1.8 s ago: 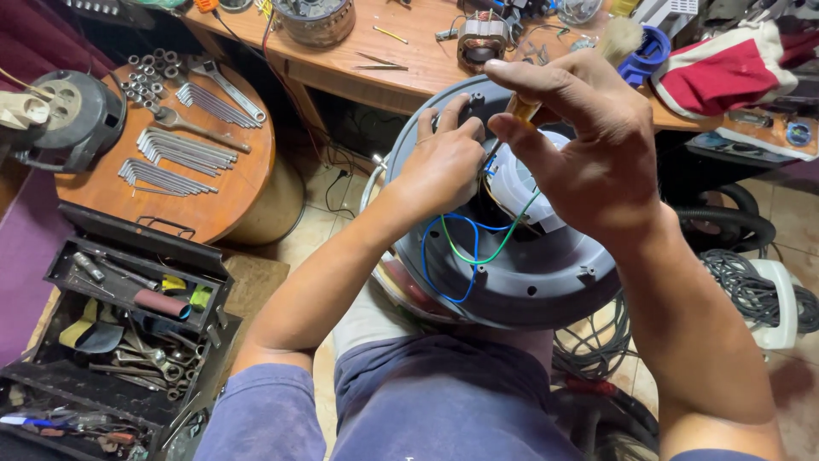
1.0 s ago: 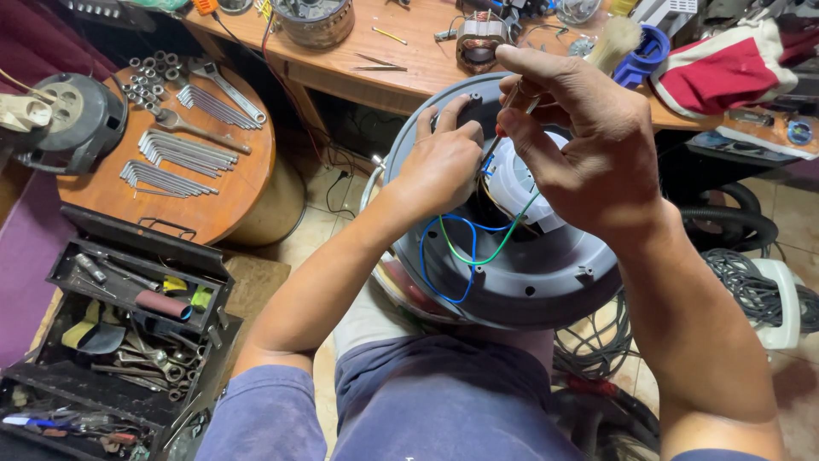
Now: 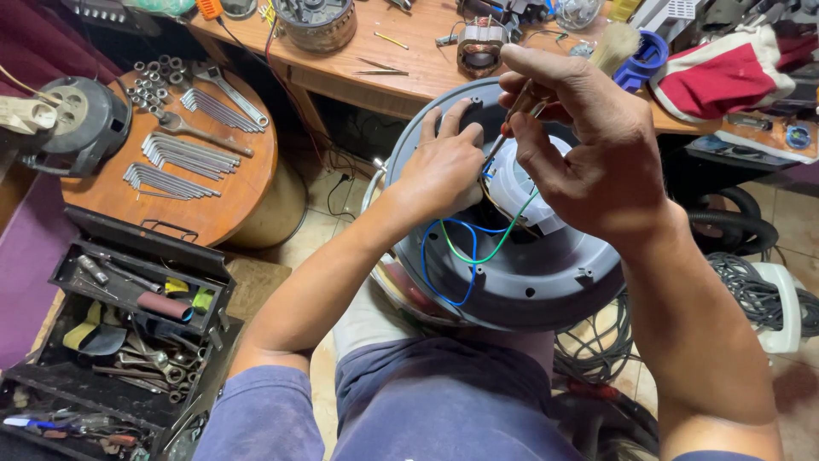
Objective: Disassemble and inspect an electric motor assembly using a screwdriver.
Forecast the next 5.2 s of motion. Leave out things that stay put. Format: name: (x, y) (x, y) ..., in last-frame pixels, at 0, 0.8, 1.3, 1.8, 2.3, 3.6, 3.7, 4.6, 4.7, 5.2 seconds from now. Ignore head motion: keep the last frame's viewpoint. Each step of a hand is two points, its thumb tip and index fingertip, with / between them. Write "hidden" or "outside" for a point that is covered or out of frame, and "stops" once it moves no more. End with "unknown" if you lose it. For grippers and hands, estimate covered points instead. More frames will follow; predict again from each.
amber-handled screwdriver: (514, 115) (627, 93) (630, 99) (635, 105) (641, 119) (630, 123) (630, 122) (635, 130) (642, 139) (661, 316)
left hand: (469, 179)/(466, 163) (464, 176)/(467, 165) (473, 173)/(464, 164) (460, 179)/(467, 173) (472, 174)/(463, 168) (473, 181)/(460, 171) (472, 174)/(459, 171) (469, 173)/(465, 166) (472, 173)/(470, 161) (470, 340)/(477, 329)
right hand: (519, 124)/(513, 53) (690, 60)/outside (709, 66)/(762, 2) (713, 74)/(771, 10) (716, 86)/(775, 30) (693, 92)/(774, 14) (694, 95)/(776, 12) (706, 100)/(779, 37) (718, 113)/(774, 57) (756, 321)/(746, 277)

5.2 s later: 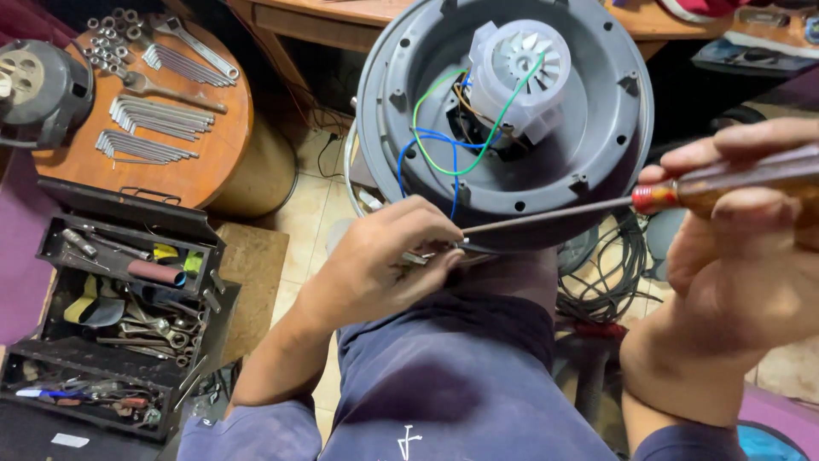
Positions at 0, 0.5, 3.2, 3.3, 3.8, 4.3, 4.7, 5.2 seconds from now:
amber-handled screwdriver: (653, 199) (611, 262) hidden outside outside outside outside outside
round gray plastic motor housing: (504, 115) (504, 115) (477, 106) (471, 91) (487, 108) (483, 102) (487, 106) (487, 109)
electric motor with white cap and wires: (512, 83) (512, 83) (496, 78) (486, 60) (509, 85) stops
left hand: (451, 255)/(456, 239) (471, 249)/(473, 237) (364, 141)/(340, 117) (372, 106)/(329, 62) (457, 59)/(466, 34) (453, 58)/(457, 48) (455, 61)/(463, 50) (455, 64)/(465, 54)
right hand: (757, 178)/(746, 138) (652, 269)/(704, 256) unknown

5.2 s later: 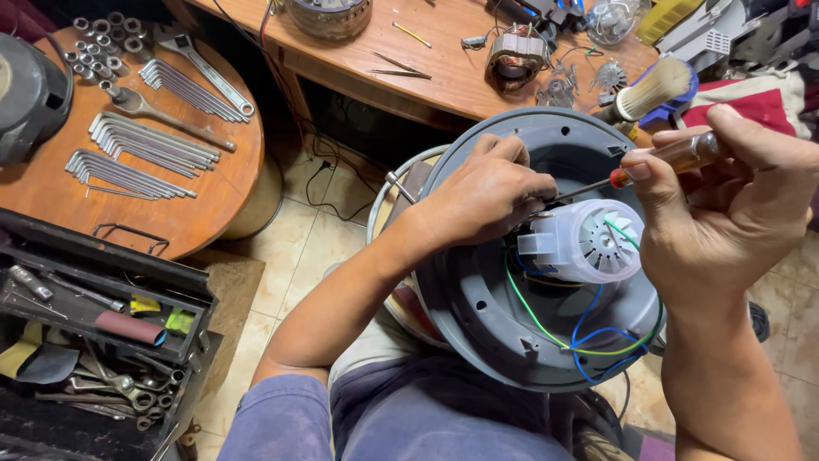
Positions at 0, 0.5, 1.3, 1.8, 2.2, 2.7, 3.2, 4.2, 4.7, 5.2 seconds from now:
amber-handled screwdriver: (624, 177) (622, 172) (641, 186) (636, 183) (627, 187) (617, 177) (630, 200) (628, 204) (651, 209) (638, 222)
round gray plastic motor housing: (550, 250) (549, 249) (572, 250) (588, 256) (582, 259) (570, 255) (553, 247) (551, 246) stops
electric motor with white cap and wires: (580, 243) (581, 241) (593, 242) (599, 244) (592, 245) (587, 246) (573, 232) (564, 228) (558, 227) (554, 226)
left hand: (533, 208)/(545, 203) (533, 210)/(544, 200) (556, 210)/(572, 199) (564, 211)/(593, 186) (579, 204)/(599, 183) (580, 201)/(586, 189) (529, 192)/(518, 194) (517, 193)/(513, 193) (521, 191)/(512, 189) (517, 190)/(502, 189)
right hand: (633, 153)/(727, 123) (635, 169)/(701, 125) (635, 201)/(657, 154) (646, 191)/(625, 156) (644, 186)/(611, 154) (600, 195)/(628, 166) (646, 190)/(627, 151) (627, 183)/(649, 152) (670, 213)/(648, 161) (648, 217)/(645, 186)

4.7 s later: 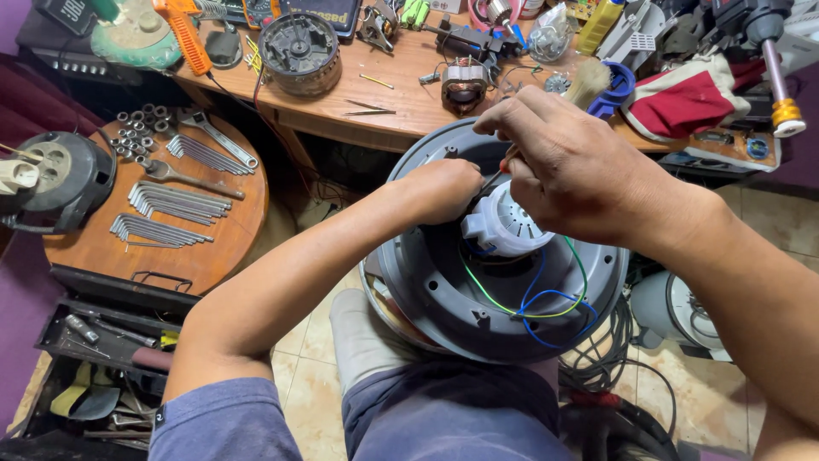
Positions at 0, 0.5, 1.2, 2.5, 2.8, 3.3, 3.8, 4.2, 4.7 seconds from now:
amber-handled screwdriver: (504, 166) (501, 180) (571, 154) (627, 130) (620, 127) (623, 123) (627, 122) (621, 132) (630, 138)
right hand: (525, 168)/(484, 128) (511, 175)/(493, 149) (583, 152)/(589, 112) (659, 120)/(707, 54) (651, 113)/(697, 49) (653, 115)/(698, 52) (659, 115)/(711, 51) (652, 126)/(706, 57) (658, 134)/(715, 69)

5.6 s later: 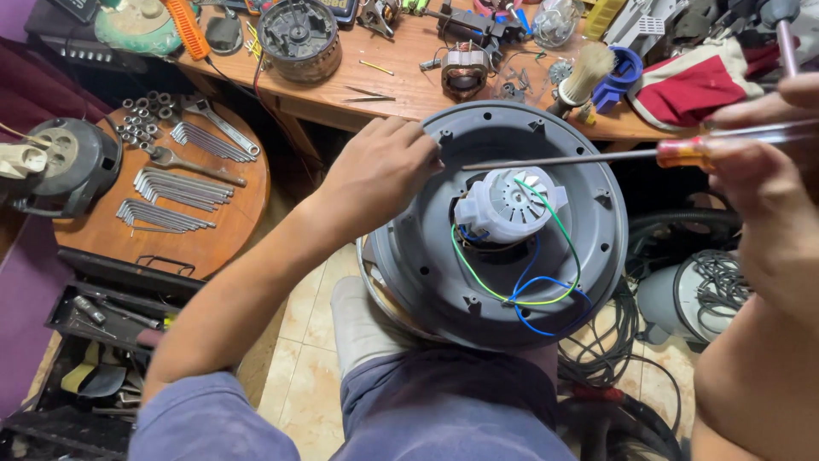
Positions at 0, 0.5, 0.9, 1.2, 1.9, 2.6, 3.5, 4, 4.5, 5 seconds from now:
amber-handled screwdriver: (659, 154) (688, 390) (577, 334) (558, 313) (652, 223) (469, 93) (635, 137) (661, 164) (641, 176) (643, 183)
round gray plastic motor housing: (496, 227) (496, 227) (496, 227) (496, 227) (496, 227) (477, 202) stops
electric motor with white cap and wires: (508, 209) (508, 209) (508, 209) (508, 209) (508, 209) (487, 187) (497, 185) stops
small metal screw: (439, 164) (474, 393) hidden hidden hidden hidden hidden hidden hidden hidden
left hand: (437, 168)/(427, 156) (462, 405)/(475, 389) (470, 336)/(470, 316) (473, 335)/(468, 324) (513, 233)/(489, 177) (429, 123)/(427, 114) (530, 166)/(541, 139) (517, 216)/(517, 132) stops
right hand: (745, 153)/(722, 142) (806, 423)/(763, 372) (645, 335)/(639, 331) (604, 309)/(598, 313) (758, 270)/(763, 235) (487, 229)/(503, 130) (549, 157)/(546, 135) (592, 173)/(598, 170) (563, 185)/(571, 182) (556, 186)/(565, 188)

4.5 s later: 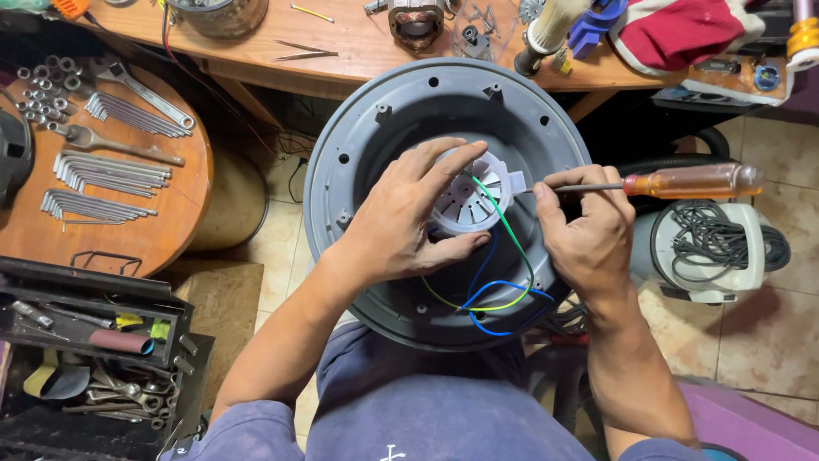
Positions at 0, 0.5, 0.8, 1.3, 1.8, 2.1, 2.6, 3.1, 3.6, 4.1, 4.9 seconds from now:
amber-handled screwdriver: (630, 186) (632, 192) (630, 192) (728, 192) (314, 39) (379, 74) (403, 102) (402, 101) (401, 108) (399, 171) (388, 178)
electric motor with white cap and wires: (471, 193) (470, 197) (470, 195) (471, 193) (471, 193) (460, 197) (465, 204) (463, 209) (476, 203) (472, 196) (469, 194)
left hand: (480, 238)/(482, 147) (478, 239)/(477, 146) (477, 240)/(478, 147) (514, 243)/(495, 117) (344, 75)/(373, 42) (383, 120)/(365, 94) (384, 144)/(381, 106) (381, 140)/(379, 105) (380, 135)/(373, 107) (387, 199)/(382, 206) (376, 219)/(371, 217)
right hand: (541, 191)/(551, 188) (534, 190)/(544, 192) (538, 189)/(548, 193) (633, 187)/(660, 165) (472, 192)/(480, 149) (431, 246)/(464, 134) (444, 236)/(462, 149) (454, 247)/(449, 152) (499, 242)/(518, 145) (490, 238)/(535, 177) (517, 254)/(541, 168)

